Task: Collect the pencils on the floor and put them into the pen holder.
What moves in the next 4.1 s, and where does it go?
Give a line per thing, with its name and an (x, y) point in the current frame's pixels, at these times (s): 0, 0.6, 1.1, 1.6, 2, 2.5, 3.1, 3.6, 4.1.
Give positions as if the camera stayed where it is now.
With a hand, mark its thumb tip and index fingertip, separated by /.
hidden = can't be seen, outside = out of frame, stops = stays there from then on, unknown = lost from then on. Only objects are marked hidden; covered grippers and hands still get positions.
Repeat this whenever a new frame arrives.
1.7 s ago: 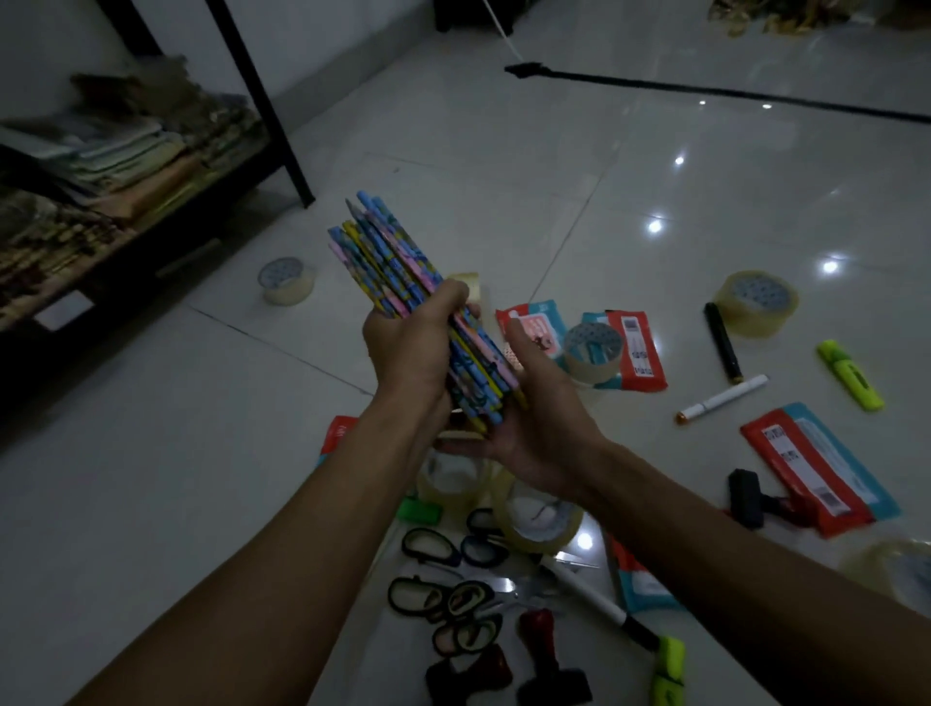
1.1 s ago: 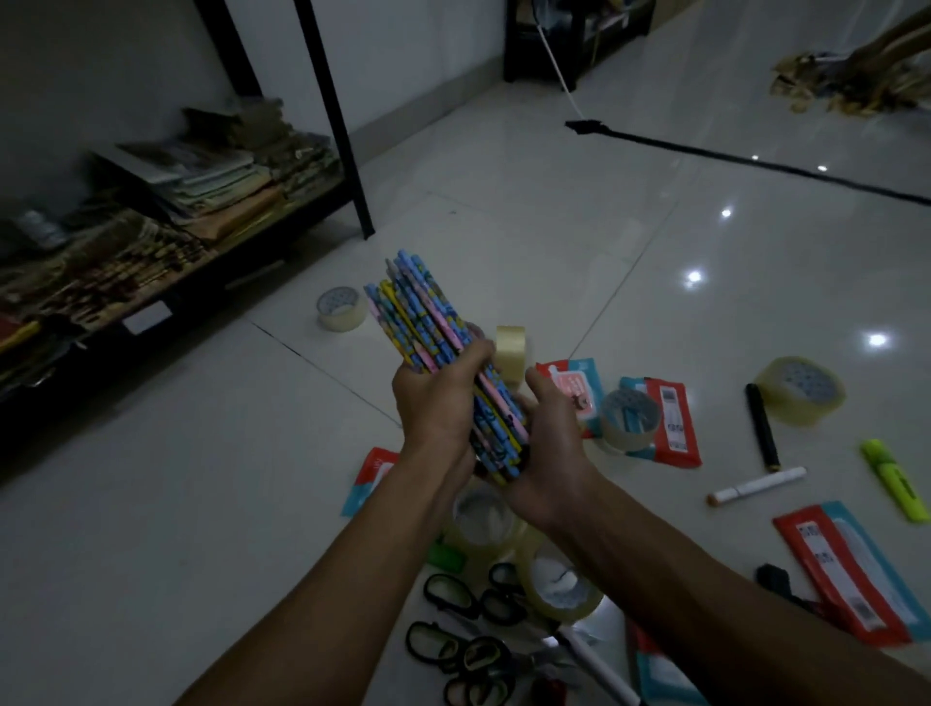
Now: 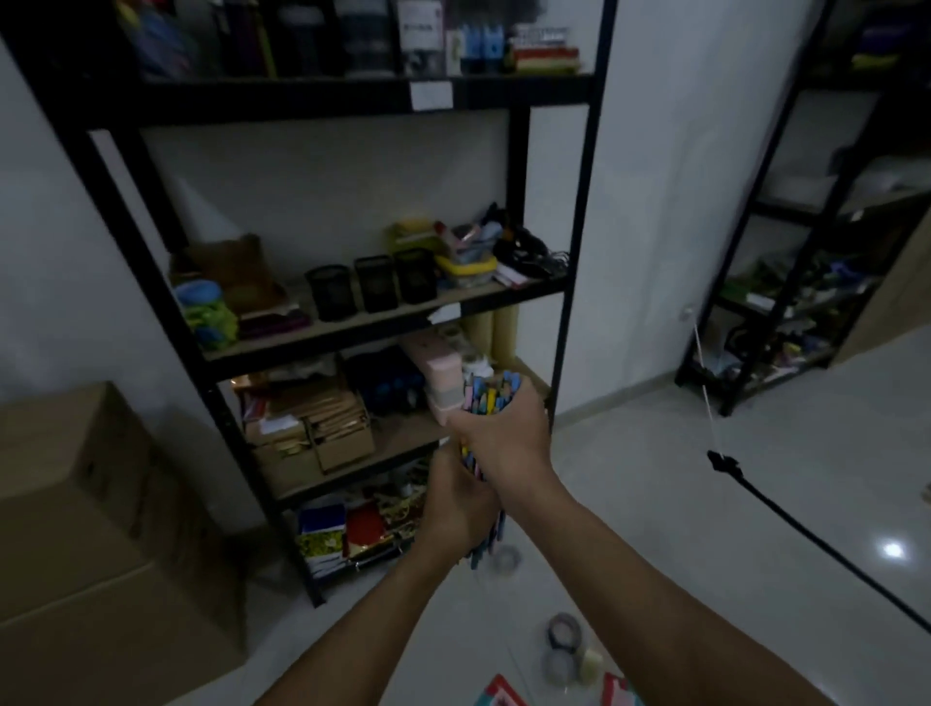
bundle of colorful pencils: (487, 463) (336, 276) (356, 214) (389, 193) (400, 214) (414, 219) (409, 231) (405, 241) (394, 230)
left hand: (504, 459)/(503, 433) (370, 284)/(370, 264) (374, 204)/(371, 211) (406, 186)/(396, 188) (417, 211)/(407, 212) (426, 230)/(419, 217) (424, 252)/(415, 249) (415, 252)/(410, 239) (401, 250)/(400, 251)
right hand: (450, 413)/(481, 392) (309, 236)/(339, 235) (398, 213)/(389, 216) (413, 214)/(404, 204) (420, 241)/(409, 227) (400, 208)/(411, 195) (401, 233)/(410, 216) (409, 217)/(422, 208) (471, 240)/(469, 237)

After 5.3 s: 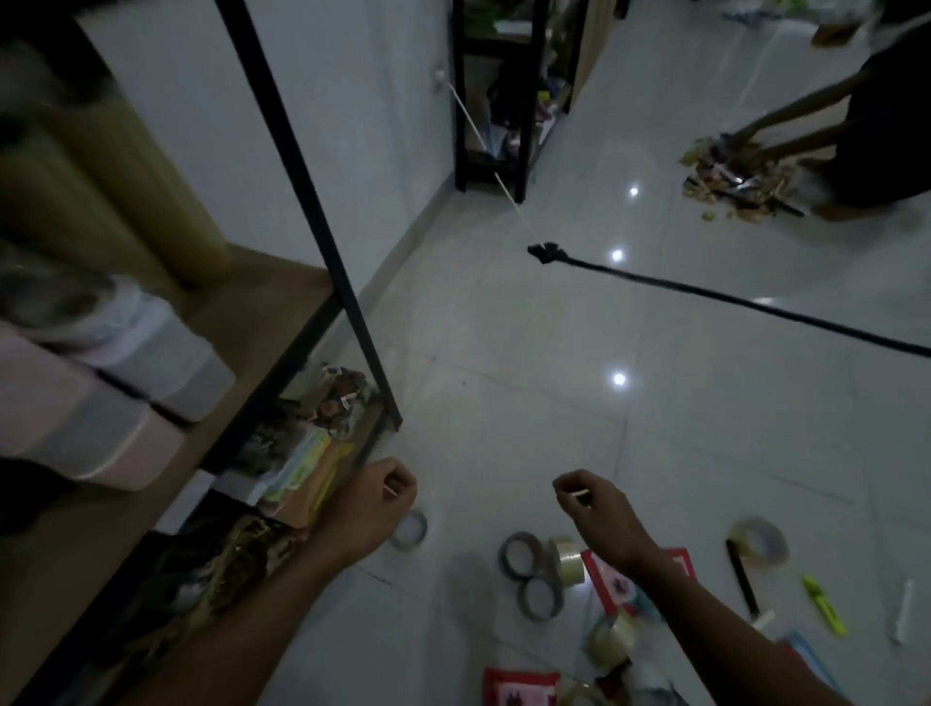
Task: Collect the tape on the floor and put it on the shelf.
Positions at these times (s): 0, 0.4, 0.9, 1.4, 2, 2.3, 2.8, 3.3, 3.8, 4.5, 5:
thin clear tape roll: (409, 528) (409, 527) (410, 526) (459, 518) (475, 512) (510, 524) (526, 549) (524, 547) (524, 542) (529, 528) (506, 493)
yellowish packing tape roll: (567, 560) (567, 560) (567, 560) (549, 539) (519, 569) (520, 595) (520, 595) (520, 595) (520, 584) (512, 577) (446, 576)
left hand: (408, 495)/(412, 495) (429, 544)/(430, 544) (439, 539)/(426, 517) (459, 538)/(467, 516) (475, 529)/(479, 514) (504, 548)/(513, 533) (517, 569)/(524, 560) (512, 579)/(500, 508) (522, 591)/(515, 535) (514, 568)/(510, 522) (462, 547)/(447, 499)
right hand: (560, 493)/(552, 488) (554, 543)/(551, 536) (563, 536)/(593, 521) (543, 540)/(550, 518) (523, 578)/(511, 551) (545, 555)/(544, 540) (558, 590)/(567, 579) (555, 546)/(555, 546) (536, 546)/(538, 542) (534, 534)/(538, 535) (515, 488)/(512, 479)

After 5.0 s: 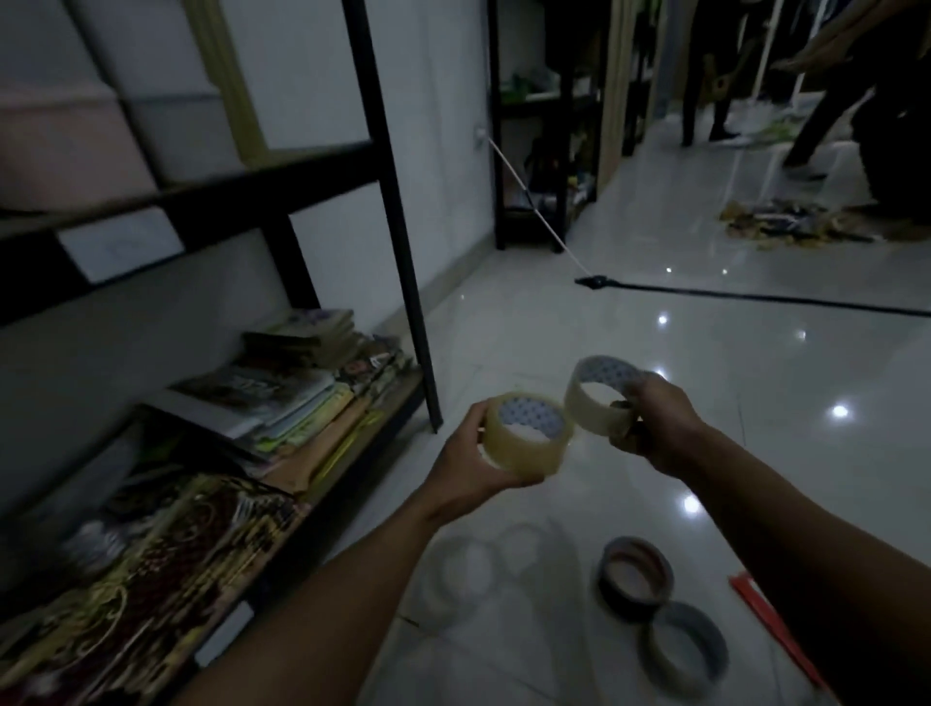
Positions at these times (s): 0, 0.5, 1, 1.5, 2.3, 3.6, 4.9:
thin clear tape roll: (604, 395) (540, 242) (470, 64) (392, 77) (347, 101) (323, 130) hidden
yellowish packing tape roll: (527, 434) (380, 218) outside (285, 70) (269, 93) (268, 98) hidden
left hand: (541, 476)/(513, 406) (429, 277)/(348, 216) (387, 54)/(283, 3) (327, 105)/(251, 94) (311, 143)/(246, 121) (301, 147)/(282, 137) (651, 551)/(659, 491)
right hand: (617, 380)/(608, 379) (507, 262)/(525, 239) (457, 58)/(467, 78) (365, 49)/(403, 88) (325, 93)/(372, 87) (313, 140)/(348, 96) (700, 496)/(699, 489)

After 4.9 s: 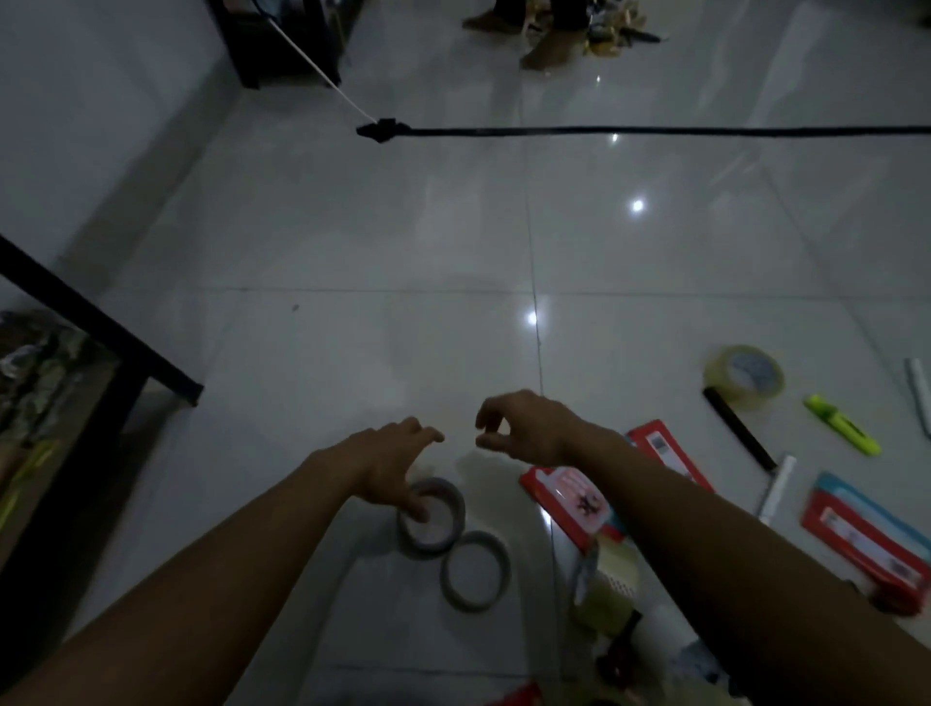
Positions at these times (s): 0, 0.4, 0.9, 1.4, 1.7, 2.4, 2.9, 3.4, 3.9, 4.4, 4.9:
black tape roll with red core: (431, 515) (437, 523) (381, 438) outside hidden outside outside outside outside stops
thin clear tape roll: (476, 571) (475, 574) (470, 464) (218, 236) outside outside outside hidden hidden hidden hidden
left hand: (431, 518)/(444, 432) (433, 552)/(454, 480) (394, 479)/(380, 392) outside unknown
right hand: (476, 441)/(479, 424) (492, 613)/(467, 517) (466, 506)/(467, 419) (234, 286)/(269, 183) outside outside outside unknown

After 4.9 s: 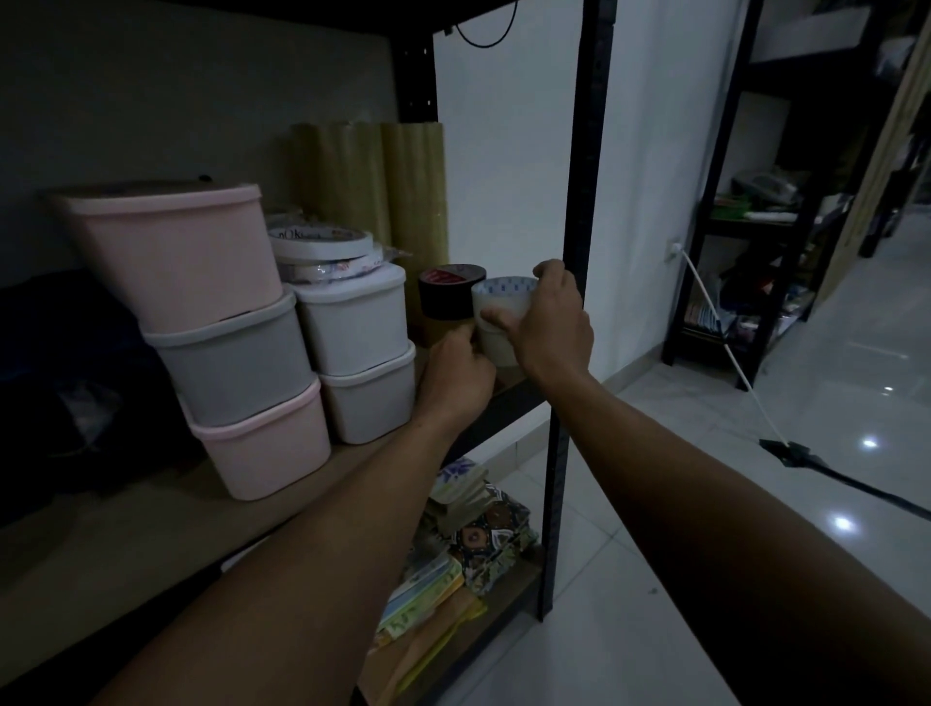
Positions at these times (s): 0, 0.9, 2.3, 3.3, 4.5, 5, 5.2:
yellowish packing tape roll: hidden hidden outside outside (492, 170) (465, 235) (465, 238)
thin clear tape roll: hidden hidden outside outside (619, 290) (547, 262) (540, 255)
left hand: (476, 354)/(489, 316) (586, 451)/(590, 445) outside outside (507, 196)/(500, 181) (464, 247)/(468, 240) (468, 251)/(468, 244)
right hand: (483, 308)/(536, 275) (650, 425)/(683, 401) outside outside (575, 304)/(656, 281) (517, 282)/(591, 253) (516, 277)/(582, 249)

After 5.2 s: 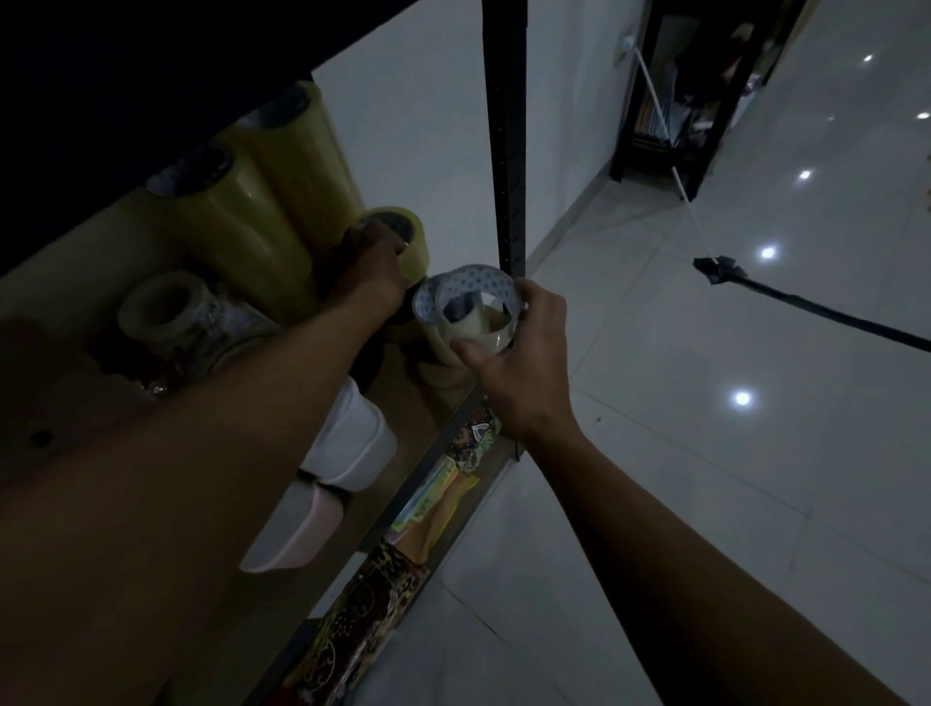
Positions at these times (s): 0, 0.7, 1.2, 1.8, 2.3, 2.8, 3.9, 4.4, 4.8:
yellowish packing tape roll: (391, 245) (383, 252) (384, 256) (394, 261) (397, 312) stops
thin clear tape roll: (477, 309) (448, 283) stops
left hand: (399, 262)/(395, 241) (403, 274)/(395, 251) (384, 279)/(379, 250) (401, 261)/(398, 251) (555, 554)/(539, 552) outside outside outside outside/(703, 684)
right hand: (459, 344)/(517, 284) (429, 317)/(487, 256) (427, 313)/(475, 254) (469, 366)/(522, 304) (665, 605)/(686, 574) outside outside outside outside

